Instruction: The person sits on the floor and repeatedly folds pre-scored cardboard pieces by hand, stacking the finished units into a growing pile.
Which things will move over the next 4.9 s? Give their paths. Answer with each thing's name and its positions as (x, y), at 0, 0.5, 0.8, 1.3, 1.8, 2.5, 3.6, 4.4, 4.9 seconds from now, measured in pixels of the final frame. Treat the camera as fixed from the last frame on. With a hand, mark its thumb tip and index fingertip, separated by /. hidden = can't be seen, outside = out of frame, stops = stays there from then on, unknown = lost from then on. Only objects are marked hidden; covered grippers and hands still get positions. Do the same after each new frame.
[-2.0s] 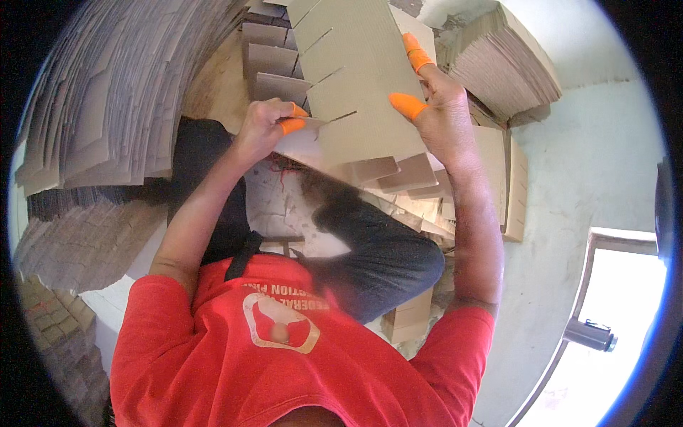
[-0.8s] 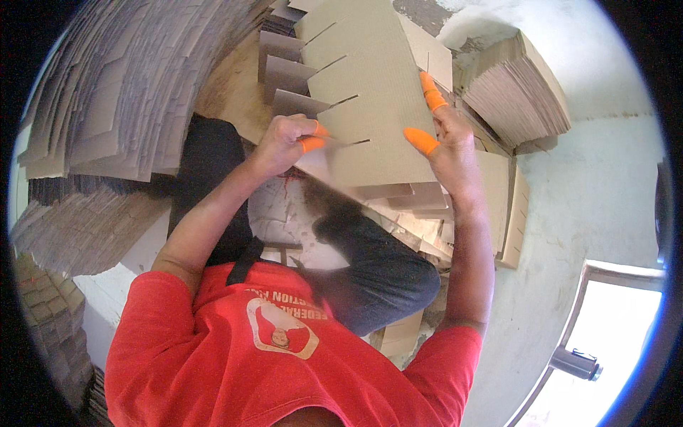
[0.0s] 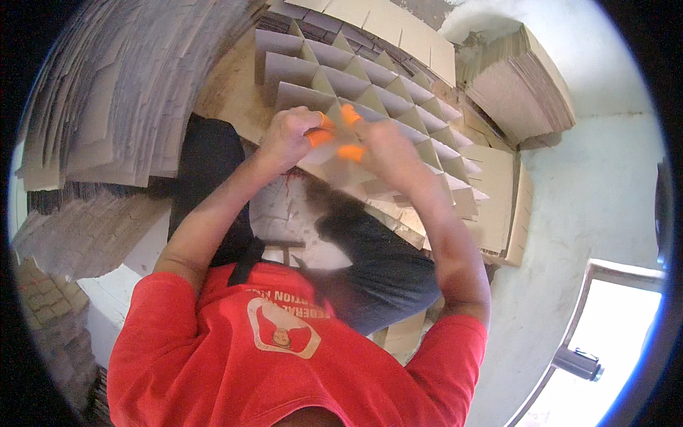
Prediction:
cardboard partition grid: (368, 115) (371, 131) (379, 142) hidden hidden hidden hidden hidden hidden
short slotted cardboard sheet: hidden hidden hidden hidden (479, 194) (479, 194) (540, 211) (475, 140) (466, 142)
left hand: (325, 139)/(329, 123) (333, 103)/(369, 75) (324, 94)/(340, 82) unknown
right hand: (352, 147)/(348, 117) (367, 139)/(387, 123) (386, 133)/(390, 126) (475, 182)/(491, 171) (473, 237)/(487, 232) (482, 236)/(503, 244) (536, 235)/(539, 235) (472, 164)/(473, 166) (482, 176)/(486, 172)

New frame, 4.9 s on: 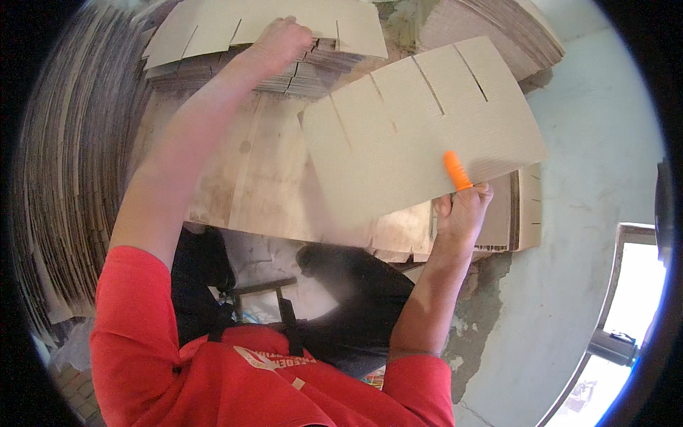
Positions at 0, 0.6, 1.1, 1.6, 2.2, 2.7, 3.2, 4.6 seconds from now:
short slotted cardboard sheet: (422, 128) (421, 125) (451, 115) (446, 111) (427, 106) (433, 110) (440, 102) (422, 100)
long slotted cardboard strip: (265, 26) (266, 29) (252, 50) (241, 130) (266, 157) (268, 164) hidden hidden
long slotted cardboard strip: hidden hidden hidden (264, 30) (258, 30) (268, 50) (263, 152) (279, 170)
long slotted cardboard strip: hidden hidden hidden hidden hidden hidden (260, 30) (245, 30)
left hand: (297, 44)/(297, 39) (299, 40)/(313, 30) (303, 83)/(313, 71) (316, 186)/(326, 163) (299, 49)/(310, 31) (314, 77)/(330, 61) (332, 212)/(345, 193) (284, 33)/(294, 27)
right hand: (455, 170)/(459, 164) (455, 165)/(468, 174) (459, 162)/(465, 173) (428, 168)/(425, 158) (406, 169)/(402, 158) (417, 170)/(412, 165) (413, 171)/(413, 154) (380, 159)/(387, 151)

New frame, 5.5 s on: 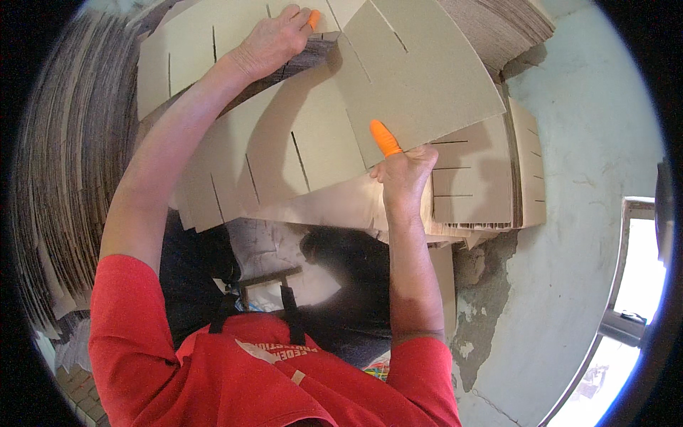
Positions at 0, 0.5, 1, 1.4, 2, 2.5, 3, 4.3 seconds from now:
short slotted cardboard sheet: (416, 77) (410, 73) (414, 76) (413, 76) (399, 71) (405, 73) (408, 58) (381, 159)
long slotted cardboard strip: (272, 147) (274, 188) hidden hidden hidden hidden hidden (259, 116)
long slotted cardboard strip: (240, 41) (246, 96) (288, 141) (288, 140) (283, 145) (282, 155) (255, 199) (278, 141)
long slotted cardboard strip: hidden (253, 16) (253, 16) (242, 18) (241, 35) (252, 56) (223, 113) (297, 178)
left hand: (294, 38)/(310, 18) (323, 135)/(335, 118) (289, 35)/(294, 9) (273, 19)/(284, 8) (297, 13)/outside (315, 55)/(336, 34) (329, 116)/(361, 84) outside
right hand: (386, 146)/(383, 130) (404, 136)/(415, 149) (421, 133)/(416, 145) (414, 138)/(418, 153) (398, 139)/(404, 151) (395, 133)/(414, 122) (392, 137)/(437, 89) (442, 199)/(465, 175)

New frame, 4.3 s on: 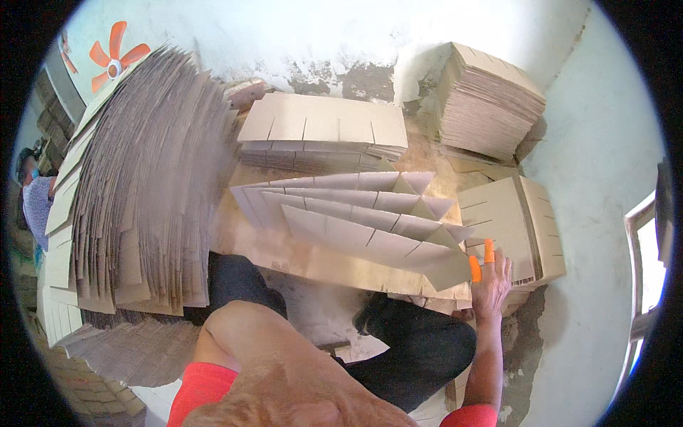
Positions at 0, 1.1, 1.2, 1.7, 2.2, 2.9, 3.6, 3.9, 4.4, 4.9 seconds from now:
long slotted cardboard strip: (336, 181) (336, 181) (336, 181) (336, 181) (336, 181) (336, 181) (336, 181) (326, 174) (318, 174) (318, 171)
long slotted cardboard strip: (347, 199) (347, 199) (347, 199) (347, 199) (347, 199) (327, 197) (325, 193) (331, 195) stops
long slotted cardboard strip: (368, 241) (368, 241) (368, 241) (366, 262) (347, 256) stops
short slotted cardboard sheet: (494, 226) (494, 226) (502, 234) (547, 179) (448, 218) (439, 219) (430, 221) (421, 214) (409, 212) (392, 223)
left hand: outside (432, 368)/(464, 327) (403, 291)/(415, 255) (339, 255)/(342, 245) (352, 251)/(351, 245) (337, 218)/(336, 213) (342, 209)/(336, 203) (332, 176)/(330, 163) (327, 174)/(329, 165) (327, 170)/(328, 163)
right hand: (474, 257)/(488, 235) (516, 260)/(534, 244) (523, 259)/(537, 247) (555, 226)/(567, 217) (496, 235)/(510, 181) (486, 240)/(500, 187) (477, 244)/(487, 195) (473, 244)/(477, 195) (453, 244)/(456, 192) (430, 259)/(414, 207)

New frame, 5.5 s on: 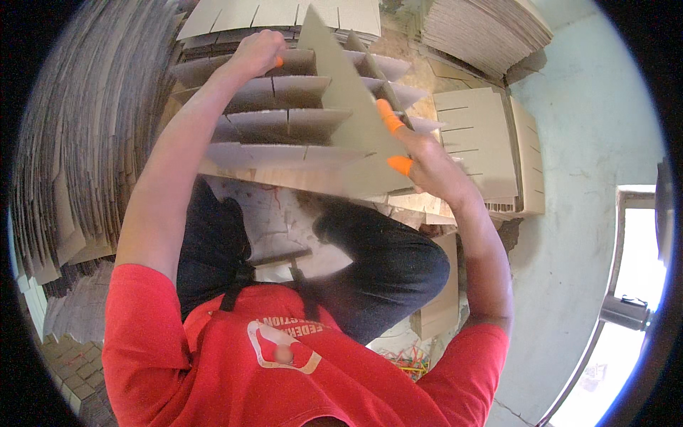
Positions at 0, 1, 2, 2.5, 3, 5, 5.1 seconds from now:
long slotted cardboard strip: (272, 64) (224, 55) stops
long slotted cardboard strip: (299, 162) (299, 162) (287, 147) (283, 151) (284, 151) (266, 147) (266, 148)
short slotted cardboard sheet: (475, 141) (475, 141) (392, 79) (339, 80) (331, 80) hidden hidden
short slotted cardboard sheet: hidden hidden hidden hidden hidden (326, 71) (308, 74)
left hand: (273, 57)/(274, 53) (291, 59)/(310, 26) (269, 153)/(271, 130) (273, 144)/(271, 139) (275, 139)/(272, 135) (225, 147)/(221, 129) (226, 148)/(224, 133)
right hand: (396, 159)/(379, 106) (489, 186)/(512, 177) (481, 119)/(506, 76) (403, 108)/(414, 61) (388, 104)/(390, 58) (424, 79)/(445, 14) (396, 79)/(411, 10)

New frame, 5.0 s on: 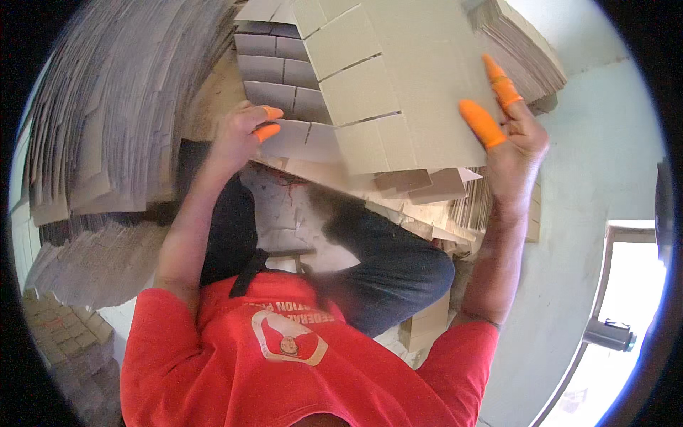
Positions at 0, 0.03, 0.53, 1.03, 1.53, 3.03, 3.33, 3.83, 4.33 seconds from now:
long slotted cardboard strip: (284, 72) (284, 72) (284, 72) (284, 72) (284, 72) (284, 72) (284, 72) (260, 51) (262, 54)
long slotted cardboard strip: (305, 140) (302, 142) (289, 145) (287, 142) (281, 139) (276, 139) stops
short slotted cardboard sheet: (400, 83) (388, 81) (350, 61) (358, 71) (362, 70) (333, 75) (331, 74) (329, 81) (326, 78)
left hand: (274, 129)/(275, 112) (275, 131)/(276, 116) (279, 125)/(277, 119) (281, 124)/(281, 116) (280, 123)/(281, 115) (289, 126)/(289, 119) (285, 112)/(283, 103) (254, 66)/(256, 61) (250, 49)/(249, 35)
right hand: (473, 107)/(497, 63) (454, 102)/(476, 54) (401, 76)/(413, 30) (417, 90)/(428, 46) (419, 87)/(444, 43) (383, 110)/(392, 59) (380, 110)/(388, 60) (383, 120)/(396, 71) (383, 125)/(396, 77)

